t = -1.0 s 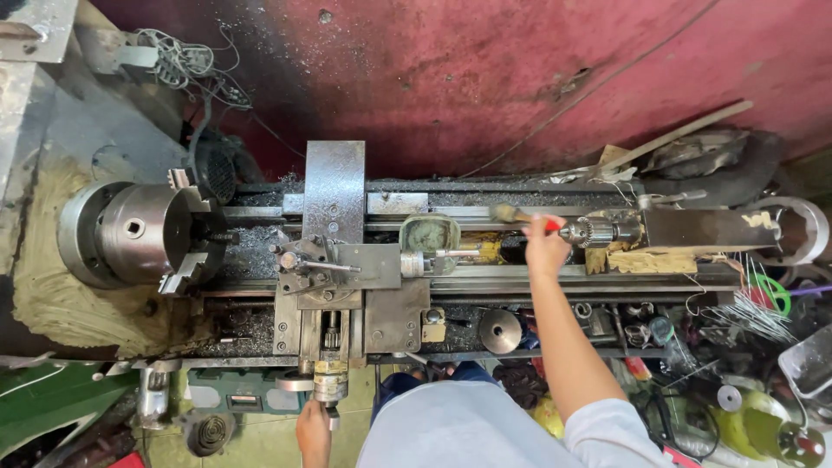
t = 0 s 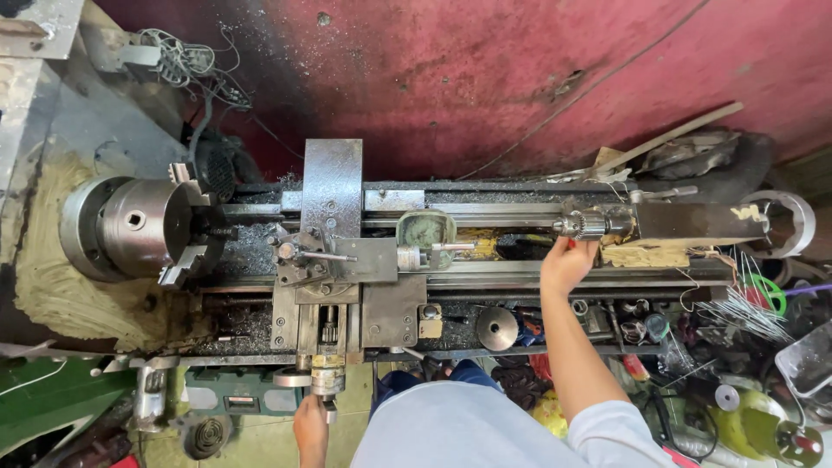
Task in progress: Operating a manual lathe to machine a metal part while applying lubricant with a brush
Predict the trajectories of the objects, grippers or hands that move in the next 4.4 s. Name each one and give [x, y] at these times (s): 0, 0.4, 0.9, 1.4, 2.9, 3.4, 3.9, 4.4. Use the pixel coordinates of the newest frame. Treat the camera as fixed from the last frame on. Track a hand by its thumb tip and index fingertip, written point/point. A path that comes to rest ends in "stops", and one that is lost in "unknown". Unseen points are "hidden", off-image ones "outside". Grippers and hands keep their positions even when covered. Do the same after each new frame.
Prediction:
red-handled paintbrush: [569, 242] [506, 233] [533, 245] [498, 243] [536, 248] [547, 244] [516, 272] [498, 290]
right hand: [565, 237]/[568, 235] [508, 242]/[512, 230] [529, 252]/[533, 242] [498, 251]/[500, 241] [535, 257]/[540, 248] [548, 251]/[552, 244] [525, 268]/[526, 269] [504, 288]/[504, 287]

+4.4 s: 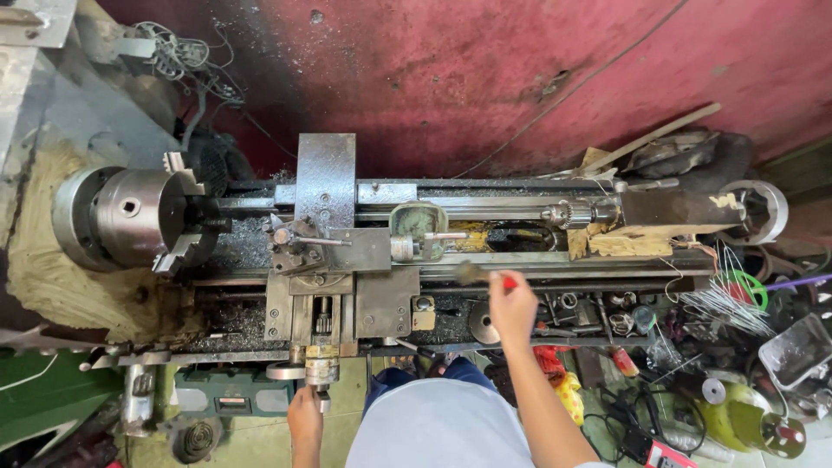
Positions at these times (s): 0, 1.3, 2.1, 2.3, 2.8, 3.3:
red-handled paintbrush: [487, 277] [570, 289] [490, 273] [468, 275] [482, 263] [489, 263]
right hand: [493, 274]/[494, 274] [576, 291]/[579, 290] [497, 270]/[497, 272] [480, 269]/[479, 269] [492, 258]/[492, 258] [498, 259]/[498, 259]

